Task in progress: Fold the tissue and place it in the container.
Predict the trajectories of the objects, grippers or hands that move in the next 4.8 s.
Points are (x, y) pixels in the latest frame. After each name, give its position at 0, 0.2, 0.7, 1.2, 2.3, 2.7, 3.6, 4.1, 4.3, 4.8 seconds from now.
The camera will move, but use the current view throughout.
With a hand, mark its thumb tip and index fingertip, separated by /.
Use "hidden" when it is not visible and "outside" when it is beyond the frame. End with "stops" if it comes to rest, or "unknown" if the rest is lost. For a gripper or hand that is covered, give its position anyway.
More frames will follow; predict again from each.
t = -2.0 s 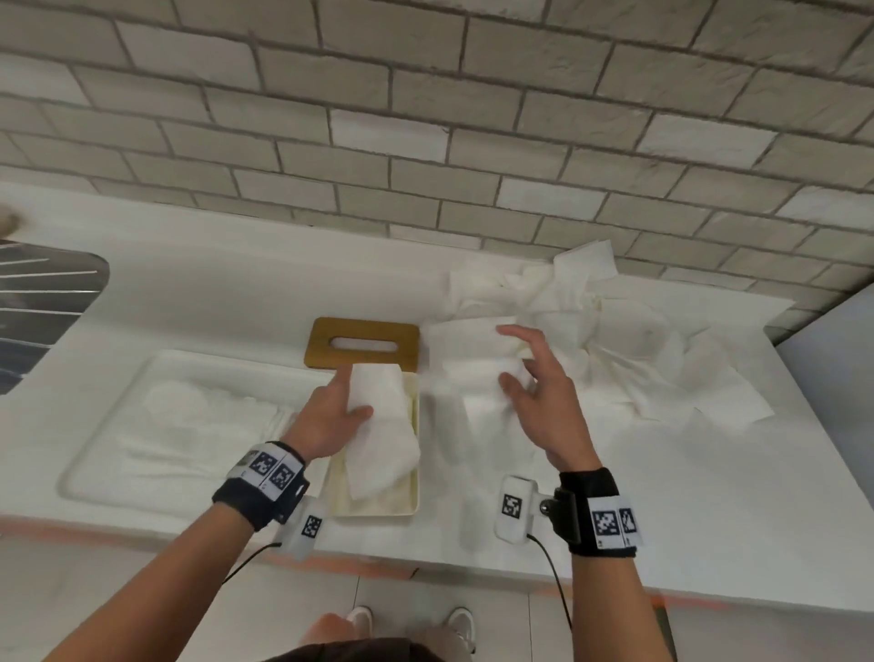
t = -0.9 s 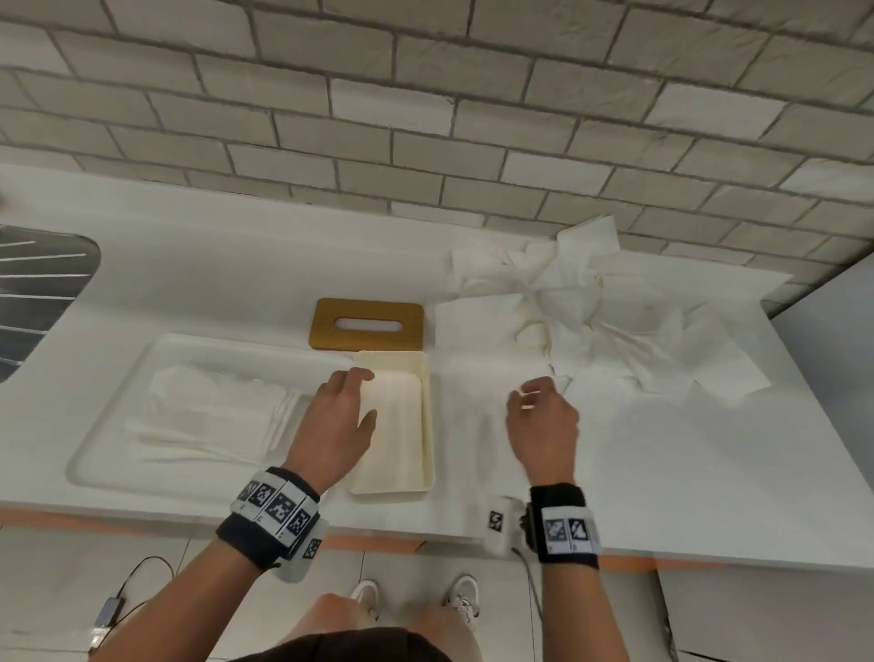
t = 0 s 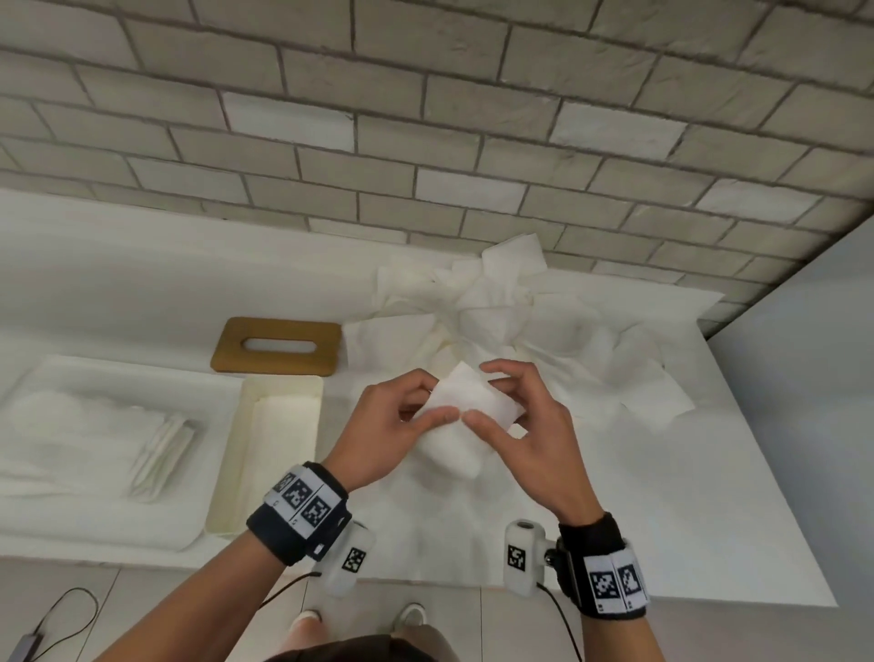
white tissue: (462, 416) (420, 426) (292, 433) (230, 436) (292, 444) (292, 444) (292, 444) hidden hidden hidden
white tissue: hidden hidden hidden hidden hidden (418, 450) (359, 376) (289, 432) (286, 437) hidden
white tissue: hidden hidden hidden hidden hidden hidden (482, 402) (320, 350) (251, 319) (254, 438)
left hand: (456, 410)/(447, 402) (408, 383)/(405, 402) (288, 376)/(299, 402) (240, 385)/(243, 372) (303, 426)/(303, 398) (394, 448)/(399, 435) (330, 354)/(350, 336) (274, 463)/(264, 441) (273, 476)/(265, 451) (213, 472)/(213, 454)
right hand: (470, 408)/(485, 377) (441, 387)/(449, 383) (316, 417)/(331, 414) (263, 384)/(309, 351) (408, 378)/(382, 327) (432, 448)/(420, 433) (492, 372)/(486, 381) (340, 327)/(348, 307) (286, 331)/(277, 319) (280, 503)/(269, 502)

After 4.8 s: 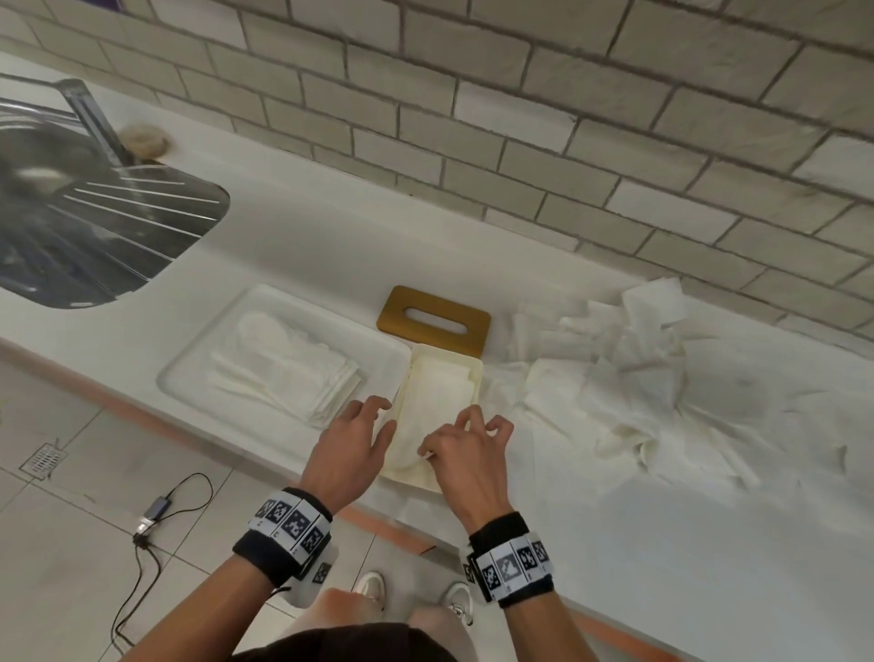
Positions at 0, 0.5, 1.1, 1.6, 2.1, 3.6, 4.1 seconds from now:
white tissue: (436, 403) (452, 407) (452, 407) hidden hidden hidden hidden
white tissue: hidden hidden (635, 349) (480, 382) (437, 409) (471, 421) (471, 421)
white tissue: hidden hidden hidden hidden hidden (631, 370) (502, 330)
left hand: (392, 421)/(390, 405) (415, 421)/(413, 395) (543, 375)/(534, 403) (450, 357)/(435, 317) (399, 417)/(405, 370) (629, 432)/(594, 313) (474, 319)/(466, 336)
right hand: (431, 467)/(424, 462) (538, 404)/(521, 378) (589, 345)/(589, 329) (470, 418)/(470, 398) (443, 428)/(443, 410) (664, 333)/(651, 334) (617, 381)/(616, 385)

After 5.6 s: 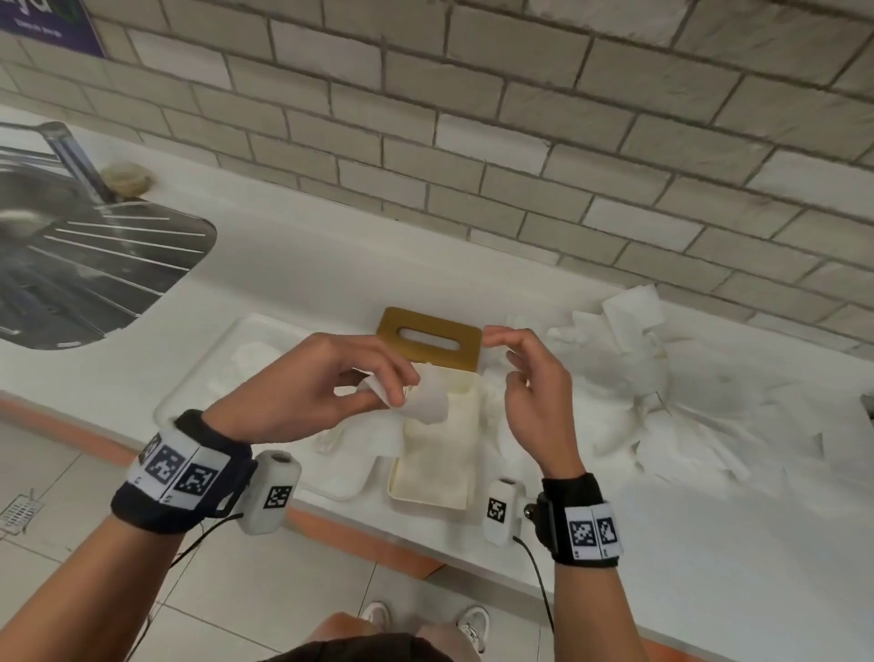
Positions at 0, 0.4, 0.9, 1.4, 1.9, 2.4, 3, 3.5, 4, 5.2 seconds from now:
white tissue: (399, 412) (421, 444) (441, 411) (441, 442) (449, 453) hidden hidden hidden hidden hidden
white tissue: hidden hidden hidden hidden (516, 382) (451, 413) (452, 446) (452, 446) hidden hidden
white tissue: hidden hidden hidden hidden hidden hidden hidden (475, 359) (432, 441) hidden
left hand: (392, 401)/(397, 407) (407, 387)/(434, 418) (432, 321)/(451, 327) (412, 430)/(418, 406) (485, 408)/(466, 350) (438, 413)/(427, 362) (420, 438)/(418, 402) (408, 437)/(404, 398) (400, 440)/(401, 406) (457, 352)/(448, 352)
right hand: (522, 392)/(489, 345) (441, 409)/(442, 349) (475, 418)/(461, 409) (496, 424)/(480, 398) (529, 351)/(535, 349) (464, 421)/(462, 367) (519, 400)/(538, 368) (490, 366)/(489, 338) (457, 438)/(460, 408) (451, 444)/(456, 435)

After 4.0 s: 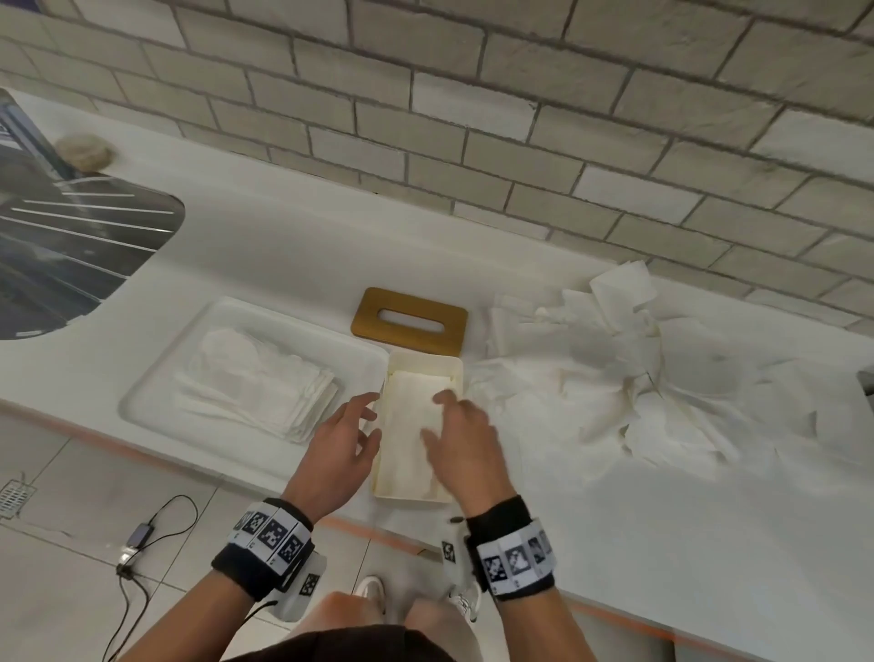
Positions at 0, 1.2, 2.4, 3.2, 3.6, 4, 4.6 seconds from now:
white tissue: hidden (422, 407) (445, 441) stops
white folded tissue: hidden hidden hidden (646, 376) (658, 395) (638, 396) (638, 428)
left hand: (376, 431)/(377, 395) (433, 339)/(425, 338) (504, 414)/(497, 362) (649, 373)/(630, 353) (642, 365)/(643, 381) (633, 375)/(620, 402) (651, 479)/(627, 437)
right hand: (436, 427)/(440, 396) (425, 437)/(430, 428) (566, 400)/(538, 387) (671, 340)/(685, 339) (695, 378)/(660, 369) (655, 405)/(651, 392) (658, 396)/(648, 412)

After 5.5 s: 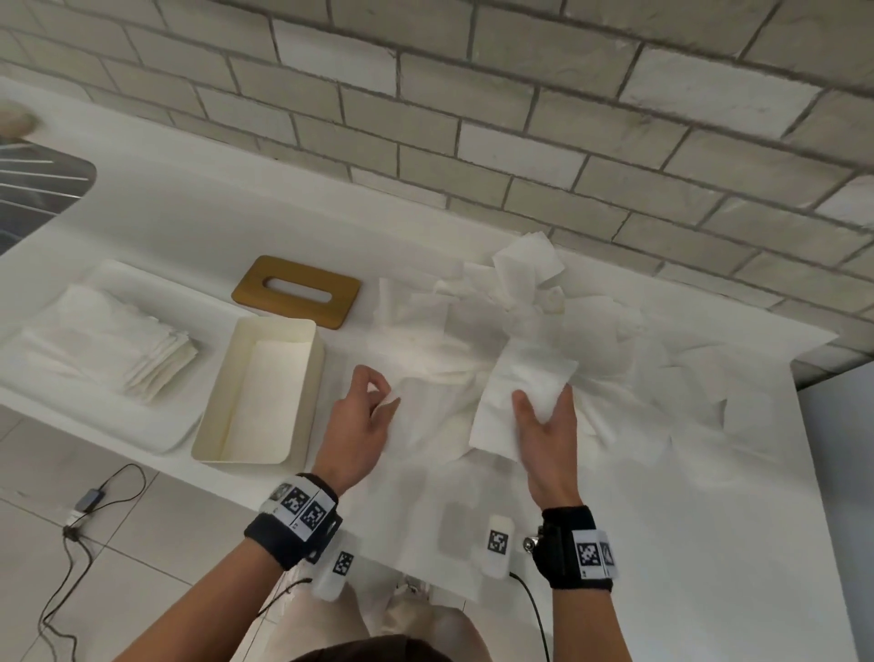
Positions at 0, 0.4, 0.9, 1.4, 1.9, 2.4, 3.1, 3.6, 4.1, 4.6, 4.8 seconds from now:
white folded tissue: (519, 396) (405, 374) (353, 393) (301, 396) (242, 368) (252, 369) (252, 385) stops
white tissue: (423, 412) (295, 362) (228, 272) (266, 372) hidden hidden hidden hidden hidden hidden hidden
white tissue: hidden hidden hidden hidden hidden hidden hidden (427, 416) (379, 364) (374, 326) (383, 313)
white tissue: hidden hidden hidden hidden hidden hidden hidden hidden (494, 345) (530, 270) (450, 299)
left hand: (394, 398)/(382, 395) (269, 327)/(278, 321) (207, 268)/(202, 257) (262, 432)/(285, 412) (212, 429)/(201, 386) (200, 396)/(203, 380) (328, 428)/(341, 414) (402, 422)/(413, 383) (379, 338)/(379, 338) (353, 287)/(368, 313) (355, 287)/(380, 306)
right hand: (520, 391)/(542, 369) (421, 359)/(422, 346) (366, 390)/(370, 371) (310, 388)/(312, 369) (262, 356)/(280, 290) (242, 393)/(260, 371) (427, 428)/(460, 431) (493, 363)/(487, 391) (490, 364)/(508, 335) (551, 252)/(555, 248) (481, 265)/(477, 237)

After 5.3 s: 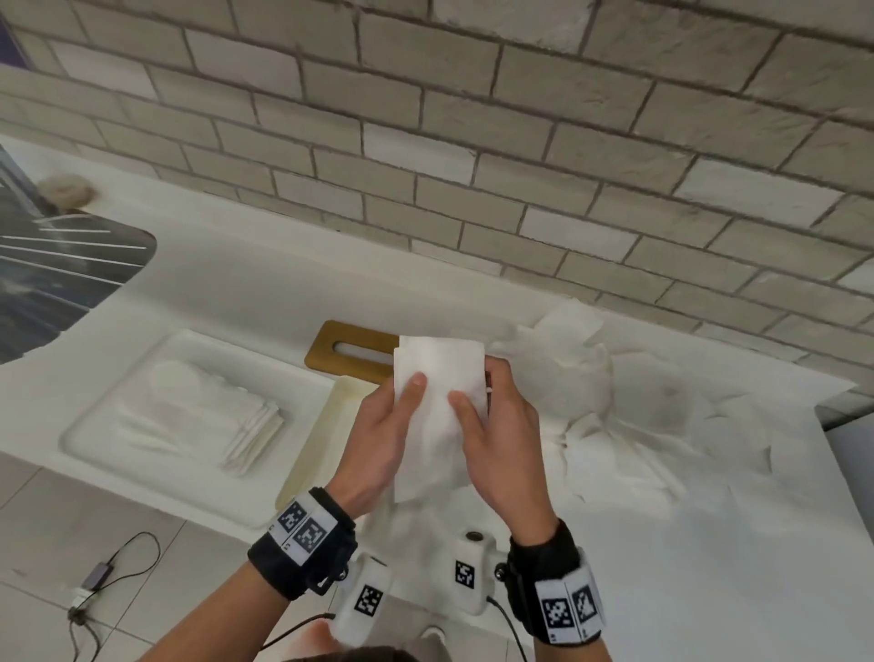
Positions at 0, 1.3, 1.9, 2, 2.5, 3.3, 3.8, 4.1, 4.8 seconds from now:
white tissue: (441, 410) (352, 458) (352, 458) (352, 458) (352, 458) (352, 458) (352, 458) (352, 458) hidden
white tissue: hidden (470, 388) (500, 378) (504, 390) (542, 499) (491, 580) (491, 566) (485, 583) (344, 452)
left hand: (411, 373)/(439, 376) (351, 485)/(372, 430) (501, 454)/(481, 403) (519, 454)/(473, 372) (504, 481)/(495, 472) (438, 563)/(475, 519) (456, 555)/(462, 546) (413, 580)/(448, 541) (343, 385)/(359, 362)
right hand: (459, 389)/(471, 363) (467, 447)/(454, 432) (521, 410)/(530, 400) (531, 425)/(539, 414) (580, 526)/(586, 516) (527, 594)/(550, 550) (525, 578)/(537, 560) (524, 596)/(546, 559) (346, 508)/(332, 495)

